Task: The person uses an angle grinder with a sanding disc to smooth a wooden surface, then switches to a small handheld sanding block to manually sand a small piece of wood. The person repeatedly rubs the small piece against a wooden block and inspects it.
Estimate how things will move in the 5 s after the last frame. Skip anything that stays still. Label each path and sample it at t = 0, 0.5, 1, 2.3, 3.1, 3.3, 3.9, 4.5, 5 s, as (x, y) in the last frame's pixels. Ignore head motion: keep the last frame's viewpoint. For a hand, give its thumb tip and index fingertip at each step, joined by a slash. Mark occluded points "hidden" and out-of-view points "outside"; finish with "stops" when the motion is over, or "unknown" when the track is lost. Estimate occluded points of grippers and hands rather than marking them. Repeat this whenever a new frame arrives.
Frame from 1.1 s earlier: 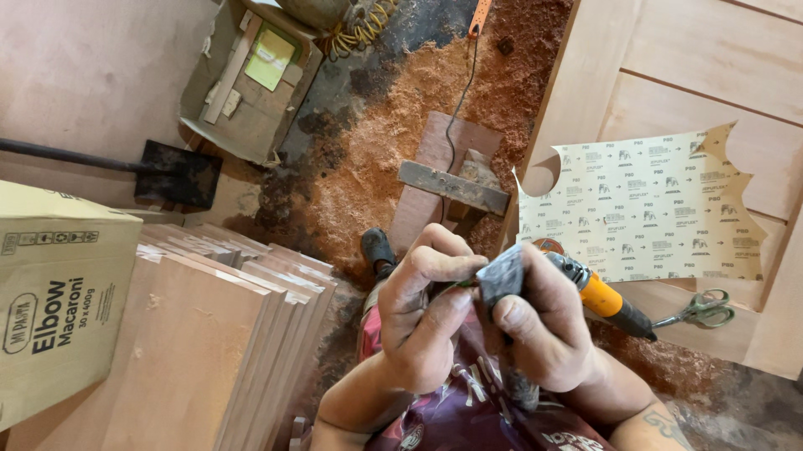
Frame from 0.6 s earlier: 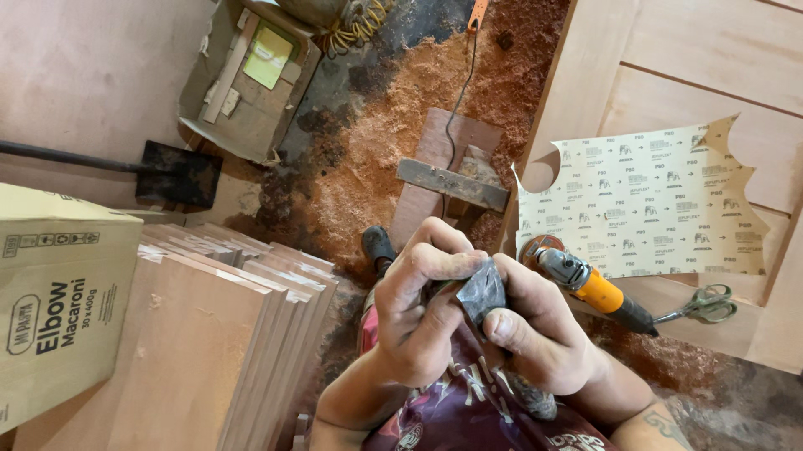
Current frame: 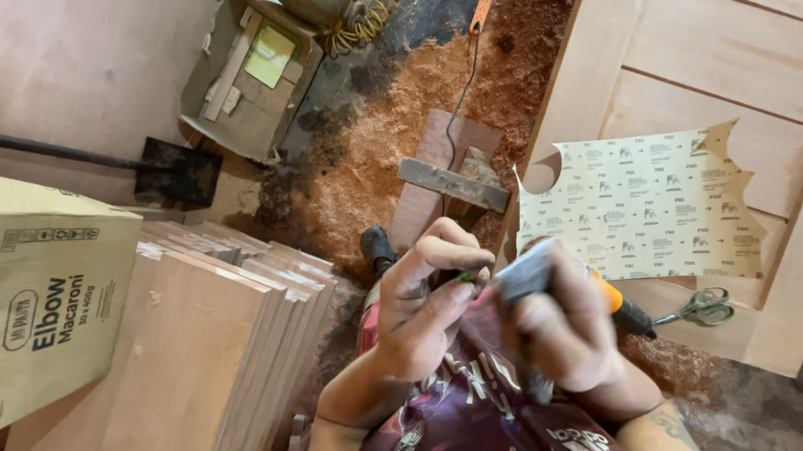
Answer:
metal chisel with dark handle: (529, 313) (531, 313) (513, 330) (514, 330) (516, 331) (518, 329) (531, 325) (528, 336) (545, 334)
small green-edged sanding piece: (462, 278) (469, 290) (474, 270) (475, 277) (481, 269) (481, 271) (483, 276) (483, 265) (482, 256)
left hand: (468, 285)/(487, 267) (475, 288)/(492, 275) (464, 267)/(492, 258) (466, 266)/(492, 255) (466, 259)/(488, 249) (472, 276)/(492, 254) (475, 275)/(497, 255) (483, 253)/(510, 244) (477, 242)/(496, 231)
right hand: (520, 300)/(500, 288) (527, 300)/(509, 284) (504, 309)/(479, 284) (508, 312)/(485, 288) (506, 313)/(484, 291) (513, 311)/(488, 290) (524, 309)/(493, 288) (518, 314)/(492, 288) (534, 287)/(517, 276)

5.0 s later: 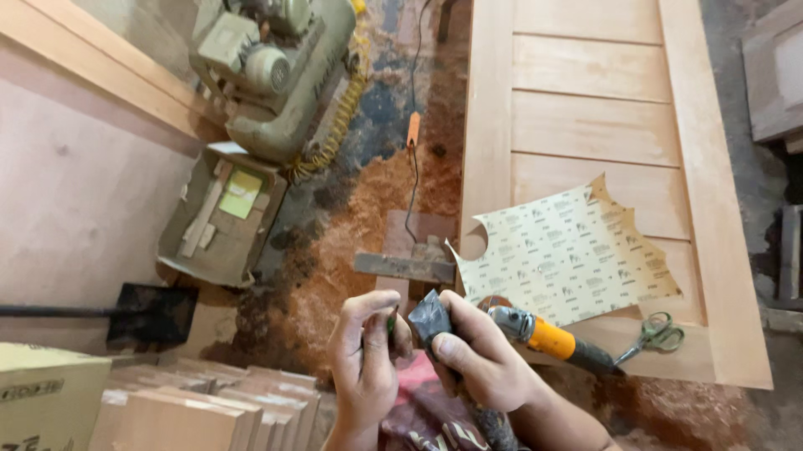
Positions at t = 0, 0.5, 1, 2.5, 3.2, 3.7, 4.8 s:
metal chisel with dark handle: (459, 373) (464, 369) (402, 355) hidden hidden hidden hidden
small green-edged sanding piece: (391, 326) hidden hidden (411, 377) hidden hidden hidden
orange angle grinder: (545, 336) (545, 336) (545, 336) (545, 336) (473, 316) (469, 294) (475, 295)
left hand: (384, 315)/(396, 302) (397, 305)/(402, 293) (375, 355)/(379, 351) (399, 375)/(401, 370) (489, 322)/(484, 330) (480, 311)/(470, 316) (523, 328)/(474, 332)
right hand: (436, 337)/(425, 332) (437, 338)/(427, 319) (395, 372)/(392, 357) (402, 381)/(393, 367) (506, 319)/(502, 305) (481, 320)/(481, 306) (487, 303)/(478, 300)

